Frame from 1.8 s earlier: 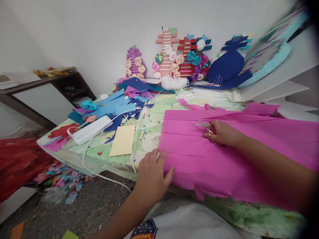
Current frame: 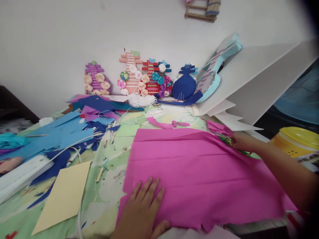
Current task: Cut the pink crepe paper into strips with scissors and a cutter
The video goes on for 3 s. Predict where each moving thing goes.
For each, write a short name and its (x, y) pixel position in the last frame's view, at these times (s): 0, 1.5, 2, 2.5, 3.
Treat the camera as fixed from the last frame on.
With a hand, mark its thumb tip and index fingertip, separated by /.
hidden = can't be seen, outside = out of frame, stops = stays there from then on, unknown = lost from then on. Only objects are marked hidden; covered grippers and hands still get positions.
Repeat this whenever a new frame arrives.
large pink crepe paper sheet: (202, 179) (205, 169) (202, 171) (205, 174) (199, 181)
gold-handled scissors: (224, 138) (245, 93) (256, 95) (256, 81) (175, 106)
green box cutter: (225, 140) (235, 93) (251, 97) (252, 84) (172, 110)
small pink crepe paper piece: hidden hidden (162, 143) (162, 143) (168, 146)
left hand: (165, 224)/(165, 190) (166, 224)/(164, 190) (166, 223)/(164, 190) (166, 222)/(164, 189) (166, 148)/(164, 141)
right hand: (231, 146)/(236, 147) (236, 105)/(248, 104) (250, 105)/(262, 105) (245, 88)/(259, 94) (180, 113)/(182, 110)

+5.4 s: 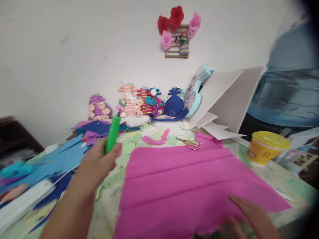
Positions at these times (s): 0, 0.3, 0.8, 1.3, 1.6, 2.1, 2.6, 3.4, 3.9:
large pink crepe paper sheet: (189, 186) (196, 186) (187, 190) (187, 186) (185, 189) (184, 191) (177, 191) stops
green box cutter: (113, 134) (128, 185) outside outside outside outside (140, 231) (183, 184) (156, 156)
left hand: (108, 154)/(108, 157) (128, 200)/(124, 201) outside outside outside outside outside outside/(99, 237) outside/(70, 231)
right hand: (228, 220)/(223, 194) (207, 232)/(199, 201) (160, 170)/(163, 154) (165, 161)/(166, 149) (155, 174)/(153, 158) (152, 177)/(151, 160) (198, 231)/(181, 229) (153, 189)/(156, 178) (144, 180)/(149, 182)

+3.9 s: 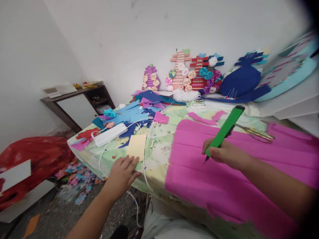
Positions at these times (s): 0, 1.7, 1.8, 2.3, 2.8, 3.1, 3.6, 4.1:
green box cutter: (224, 131) (257, 109) (263, 111) (244, 175) (238, 177) (223, 159) (215, 160) (211, 165)
pale yellow card: (136, 147) (188, 159) (191, 160) (199, 172) (194, 165) (194, 158) (191, 163) (189, 165)
left hand: (138, 171)/(140, 160) (178, 148)/(180, 144) (182, 150)/(184, 143) (189, 169)/(200, 165) (171, 177)/(175, 167) (170, 190)/(173, 182) (170, 191)/(173, 184) (172, 194)/(173, 185)
right hand: (207, 149)/(206, 154) (224, 120)/(223, 115) (223, 121)/(223, 115) (214, 148)/(215, 137) (207, 152)/(208, 141) (206, 147)/(208, 139) (197, 149)/(201, 142) (197, 152)/(199, 143)

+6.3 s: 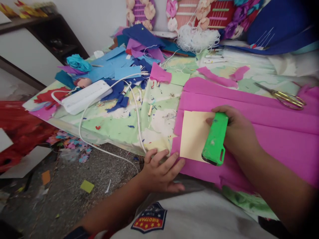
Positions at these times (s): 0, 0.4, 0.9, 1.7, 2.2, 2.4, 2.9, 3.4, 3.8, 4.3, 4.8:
green box cutter: (216, 138) (210, 135) (240, 154) (228, 113) (225, 118) (224, 117) (218, 123) (231, 117) (304, 74) (229, 87) (235, 91)
pale yellow card: (196, 136) (195, 135) (198, 140) (204, 142) (205, 141) (206, 141) (203, 142) (204, 140) stops
left hand: (186, 191)/(183, 162) (187, 185)/(184, 158) (188, 181)/(184, 158) (203, 162)/(192, 158) (202, 158)/(195, 145) (207, 159)/(198, 133) (208, 163)/(196, 133) (211, 153)/(198, 136) (213, 144)/(198, 135) (212, 148)/(200, 132) (211, 150)/(198, 133)
right hand: (209, 120)/(211, 112) (208, 121)/(211, 111) (203, 116)/(202, 102) (208, 103)/(204, 97) (209, 102)/(206, 98) (207, 105)/(207, 98) (203, 107)/(202, 98) (212, 102)/(208, 95) (243, 74)/(220, 84) (207, 90)/(195, 96) (205, 97)/(196, 98)

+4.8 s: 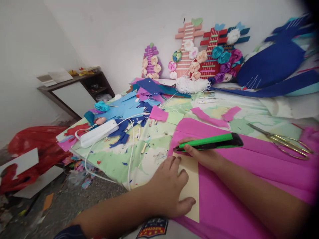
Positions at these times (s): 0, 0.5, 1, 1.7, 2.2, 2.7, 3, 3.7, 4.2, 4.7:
green box cutter: (209, 143) (209, 142) (213, 142) (214, 145) (216, 143) (218, 143) (219, 139) (218, 144) (223, 145) (230, 145)
left hand: (194, 203)/(184, 178) (192, 206)/(184, 175) (192, 206)/(184, 174) (192, 205)/(184, 174) (192, 204)/(184, 174) (190, 204)/(184, 175) (188, 204)/(187, 172) (194, 203)/(188, 171) (196, 203)/(190, 174) (193, 204)/(190, 176)
right hand: (184, 146)/(179, 144) (181, 147)/(177, 150) (183, 148)/(180, 149) (184, 151)/(180, 151) (186, 149)/(182, 152) (188, 150)/(184, 151) (190, 149)/(184, 150) (188, 153)/(185, 151) (190, 153)/(188, 151) (190, 152)/(189, 153)

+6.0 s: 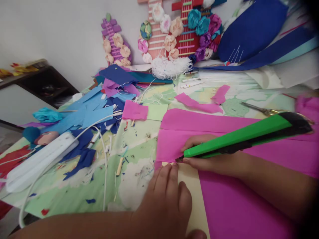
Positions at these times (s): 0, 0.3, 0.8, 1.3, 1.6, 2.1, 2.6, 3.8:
green box cutter: (242, 136) (234, 140) (222, 137) (226, 139) (232, 139) (228, 138) (230, 135) (236, 135)
pale yellow card: (194, 199) (195, 205) (193, 210) stops
left hand: (204, 230)/(183, 186) (201, 233)/(185, 188) (203, 230)/(182, 186) (201, 227)/(182, 186) (202, 227)/(182, 188) (201, 226)/(185, 180) (204, 228)/(186, 181) (199, 225)/(188, 184)
right hand: (185, 160)/(183, 158) (183, 162)/(181, 157) (184, 167)/(180, 156) (184, 165)/(183, 160) (185, 165)/(184, 158) (184, 165)/(183, 161) (188, 166)/(187, 160) (194, 166)/(192, 161)

